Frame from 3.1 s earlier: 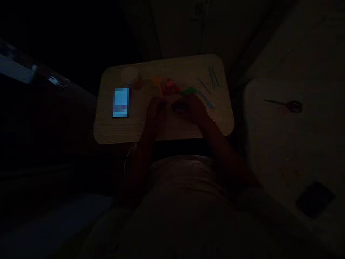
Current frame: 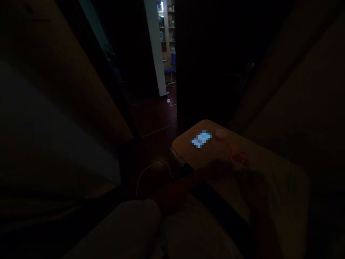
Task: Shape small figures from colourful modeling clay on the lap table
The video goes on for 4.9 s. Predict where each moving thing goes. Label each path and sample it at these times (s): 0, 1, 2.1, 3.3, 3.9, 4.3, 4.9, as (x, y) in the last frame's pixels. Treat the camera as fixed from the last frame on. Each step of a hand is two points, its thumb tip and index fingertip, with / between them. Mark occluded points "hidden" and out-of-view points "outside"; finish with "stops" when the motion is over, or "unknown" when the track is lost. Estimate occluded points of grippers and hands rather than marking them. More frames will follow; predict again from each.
left hand: (232, 174)/(232, 172) (233, 175)/(229, 178) (222, 150)/(220, 158) (230, 165)/(225, 171) stops

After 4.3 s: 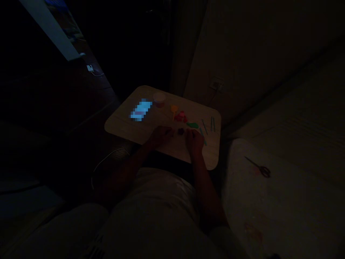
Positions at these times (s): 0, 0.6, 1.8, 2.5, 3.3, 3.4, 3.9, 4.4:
right hand: (188, 129)/(186, 134) (192, 134)/(191, 130) (192, 129)/(185, 133) (196, 130)/(192, 135) (191, 129)/(186, 135) (190, 130)/(187, 135) (188, 133)/(187, 133) (190, 130)/(188, 133)

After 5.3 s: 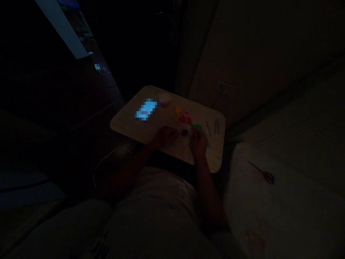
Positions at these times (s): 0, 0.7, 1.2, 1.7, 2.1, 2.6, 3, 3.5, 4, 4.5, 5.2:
right hand: (196, 133)/(192, 130) (190, 132)/(191, 136) (194, 132)/(189, 132) (193, 132)/(190, 133) (194, 133)/(191, 132) (192, 131)/(190, 135) (196, 132)/(191, 131) (191, 132)/(191, 135) (194, 133)/(192, 130) (192, 131)/(191, 136) (192, 131)/(191, 138)

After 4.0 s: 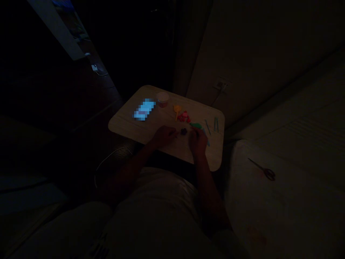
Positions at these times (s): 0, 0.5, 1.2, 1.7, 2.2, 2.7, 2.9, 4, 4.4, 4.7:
right hand: (194, 132)/(191, 128) (191, 130)/(190, 135) stops

